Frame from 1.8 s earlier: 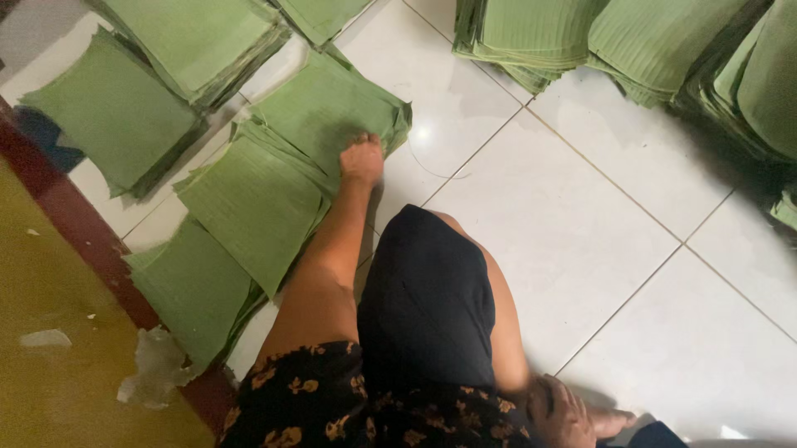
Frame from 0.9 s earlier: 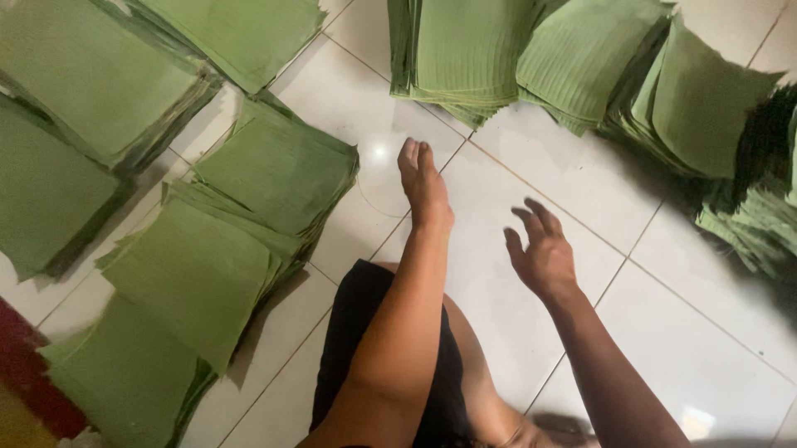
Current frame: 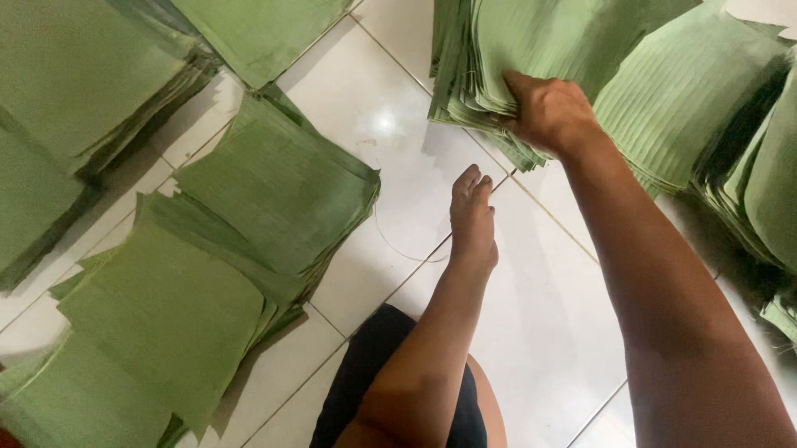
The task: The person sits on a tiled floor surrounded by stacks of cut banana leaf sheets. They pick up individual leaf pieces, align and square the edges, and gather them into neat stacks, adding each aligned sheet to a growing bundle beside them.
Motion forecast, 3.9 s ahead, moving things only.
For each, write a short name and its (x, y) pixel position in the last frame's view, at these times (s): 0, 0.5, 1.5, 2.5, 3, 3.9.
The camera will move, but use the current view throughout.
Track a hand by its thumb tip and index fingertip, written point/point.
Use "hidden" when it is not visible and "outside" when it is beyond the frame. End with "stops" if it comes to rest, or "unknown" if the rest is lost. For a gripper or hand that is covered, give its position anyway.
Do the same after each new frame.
bundle of banana leaf sheets: (548, 50) (547, 50) (664, 63) (595, 352) (577, 333) (608, 423)
left hand: (485, 183)/(475, 169) (492, 184)/(482, 171) (486, 170)/(483, 159) (496, 187)/(489, 175) (548, 321)/(507, 306) (560, 389)/(567, 366)
right hand: (497, 128)/(505, 78) (486, 137)/(505, 66) (769, 33)/(781, 25) (488, 390)/(529, 353) (561, 371)/(589, 372) (583, 387)/(586, 364)

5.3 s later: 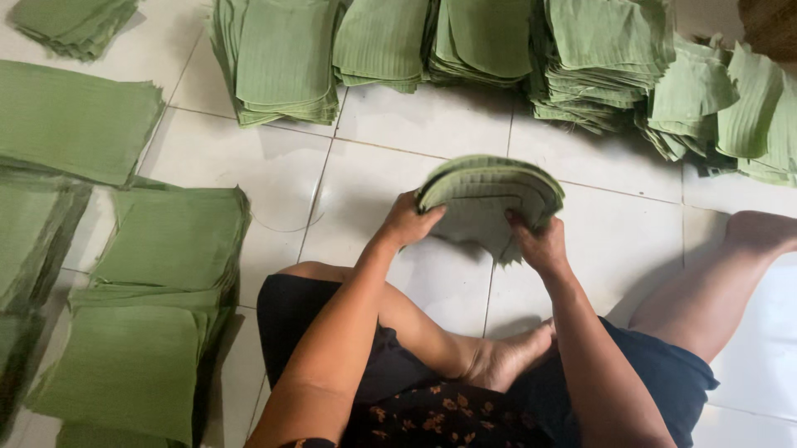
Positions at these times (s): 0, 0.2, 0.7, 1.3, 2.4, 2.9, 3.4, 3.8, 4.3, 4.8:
bundle of banana leaf sheets: (486, 203) (474, 222) (462, 231) (469, 178) (462, 180) (463, 182) (450, 191) (442, 176) (451, 184) (470, 186)
thin batch of banana leaf sheets: hidden hidden hidden hidden hidden hidden (641, 124) (658, 161) (587, 221) (587, 221)
left hand: (443, 209)/(443, 193) (427, 190)/(435, 188) (435, 218)/(430, 213) (430, 190)/(422, 168) (426, 205)/(416, 173) (426, 205)/(418, 174) (417, 189)/(413, 174) (400, 181)/(395, 173) (406, 190)/(404, 179) (429, 198)/(425, 174)
right hand: (510, 215)/(515, 210) (517, 210)/(518, 207) (488, 230)/(493, 227) (487, 185)/(490, 175) (456, 197)/(454, 184) (461, 188)/(464, 182) (709, 138)/(727, 124) (741, 226)/(770, 222) (462, 246)/(528, 206) (490, 203)/(495, 191)

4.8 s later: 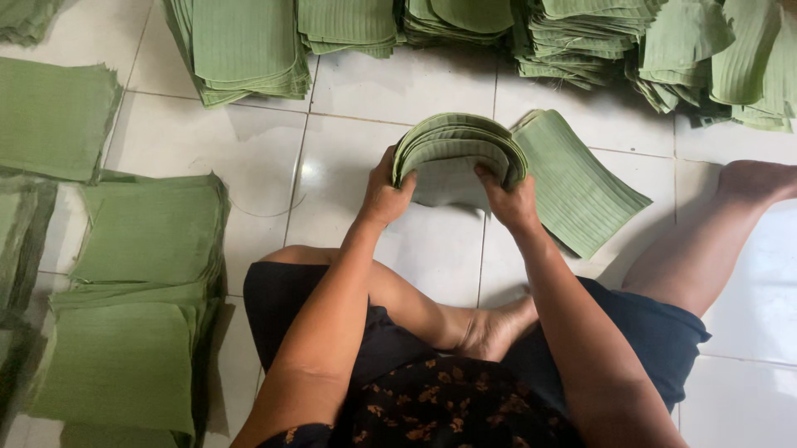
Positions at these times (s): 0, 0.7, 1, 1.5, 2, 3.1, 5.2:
bundle of banana leaf sheets: (457, 156) (442, 175) (439, 177) (457, 186) (455, 171) (452, 167) (301, 129)
broad pale banana leaf sheets: hidden hidden hidden (611, 70) (639, 126) (577, 184) (577, 184)
left hand: (415, 171)/(409, 146) (423, 182)/(415, 154) (427, 185)/(416, 155) (421, 178)/(418, 158) (410, 174)/(408, 162) (429, 186)/(420, 154) (273, 159)/(254, 133)
right hand: (479, 172)/(483, 159) (458, 142)/(445, 110) (443, 136)/(444, 128) (719, 53)/(724, 30) (712, 189)/(732, 182) (475, 174)/(467, 154) (527, 188)/(528, 190)

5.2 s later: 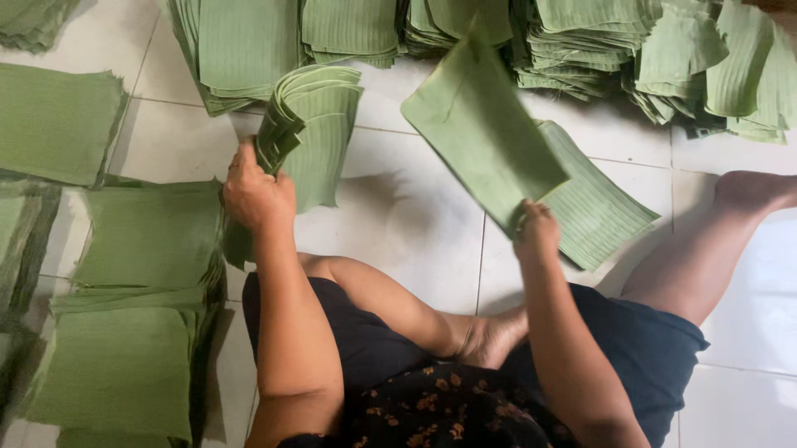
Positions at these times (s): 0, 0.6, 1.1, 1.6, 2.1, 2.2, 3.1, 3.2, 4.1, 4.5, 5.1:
bundle of banana leaf sheets: (303, 137) (375, 132) (437, 167) (427, 159) (439, 150) (440, 153) (436, 147) (435, 148) (397, 141) (289, 116) (340, 124)
green banana leaf sheets: (483, 131) (401, 117) (401, 117) (401, 117) (401, 117) (401, 117) (401, 117) (401, 117) (401, 117) (401, 117) hidden
small banana leaf sheet: hidden hidden hidden hidden (417, 193) (418, 199) (499, 222) (526, 268) (484, 253) stops
ribbed banana leaf sheet: hidden hidden hidden hidden hidden hidden (469, 228) (468, 229) (457, 226) (434, 128) (426, 202)
left hand: (275, 165)/(257, 140) (322, 156)/(311, 136) (402, 170)/(395, 150) (405, 174)/(401, 156) (400, 171)/(398, 156) (402, 171)/(398, 153) (396, 164)/(393, 158) (396, 165)/(391, 160) (336, 151)/(330, 128) (251, 155)/(228, 136) (291, 148)/(278, 134)
right hand: (526, 196)/(526, 198) (446, 214)/(485, 177) (463, 164)/(471, 133) (457, 189)/(448, 164) (426, 228)/(450, 182) (447, 217)/(450, 199) (528, 213)/(535, 212) (536, 225)/(546, 222) (509, 176)/(510, 171) (512, 150)/(516, 151) (468, 194)/(489, 170)

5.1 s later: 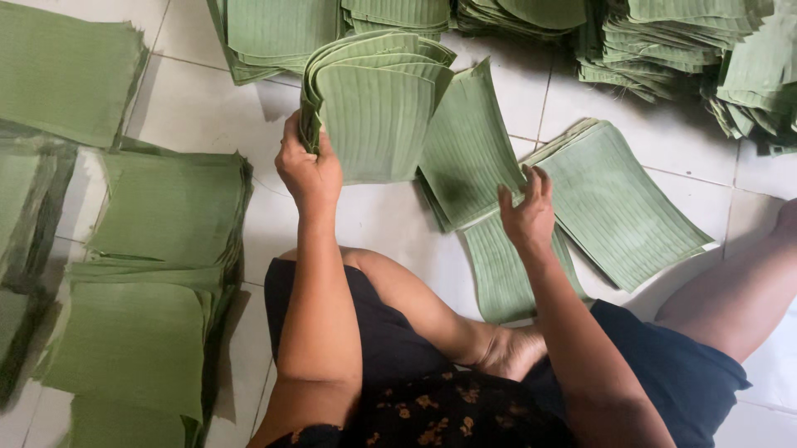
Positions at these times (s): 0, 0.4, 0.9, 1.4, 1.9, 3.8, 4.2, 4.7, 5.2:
bundle of banana leaf sheets: (374, 106) (424, 133) (432, 139) (421, 144) (418, 147) (381, 119) (333, 115) (420, 116) (465, 143)
layered banana leaf sheets: hidden hidden hidden hidden hidden hidden (482, 131) (435, 151) (435, 151)
left hand: (319, 127)/(307, 111) (364, 137)/(360, 123) (395, 149)/(395, 133) (399, 153)/(395, 131) (402, 152)/(397, 131) (333, 133)/(322, 102) (297, 139)/(271, 111) (358, 136)/(352, 117) (422, 155)/(421, 133)
right hand: (499, 190)/(525, 167) (452, 165)/(472, 128) (476, 133)/(479, 98) (440, 125)/(426, 106) (431, 132)/(432, 121) unknown

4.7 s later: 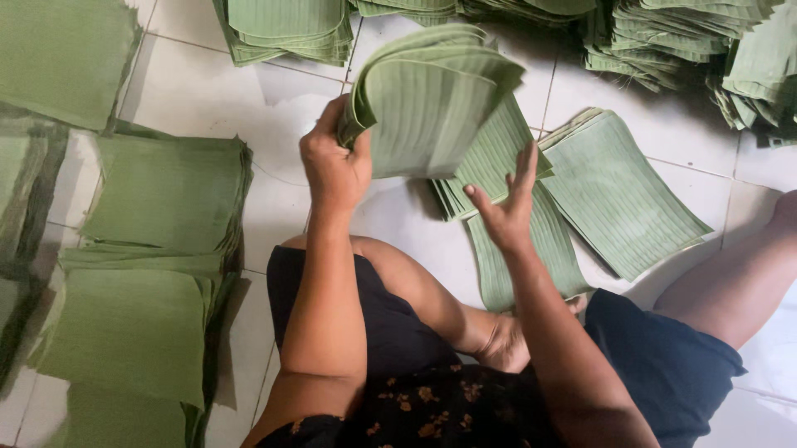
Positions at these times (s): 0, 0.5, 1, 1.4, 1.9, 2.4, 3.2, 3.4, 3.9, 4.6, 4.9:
bundle of banana leaf sheets: (426, 102) (468, 132) (456, 136) (461, 132) (466, 141) (406, 109) (381, 83) (466, 113) (480, 132) (490, 143) (478, 135)
ribbed banana leaf sheets: hidden hidden hidden hidden (550, 83) (614, 75) (450, 91) stops
left hand: (362, 122)/(356, 102) (424, 143)/(424, 120) (429, 143)/(427, 119) (443, 150)/(428, 105) (434, 141)/(425, 104) (361, 112)/(355, 82) (340, 112)/(332, 93) (400, 123)/(398, 110) (431, 143)/(426, 132) (440, 148)/(441, 131) (438, 149)/(439, 130)
right hand: (469, 189)/(533, 145) (495, 136)/(504, 107) (457, 108)/(450, 78) (472, 86)/(471, 80) (584, 44)/(592, 38) (758, 69)/(749, 84) (505, 194)/(534, 183) (490, 179)/(542, 132) (509, 147)/(515, 131) (527, 131)/(538, 103) (526, 146)/(523, 128)

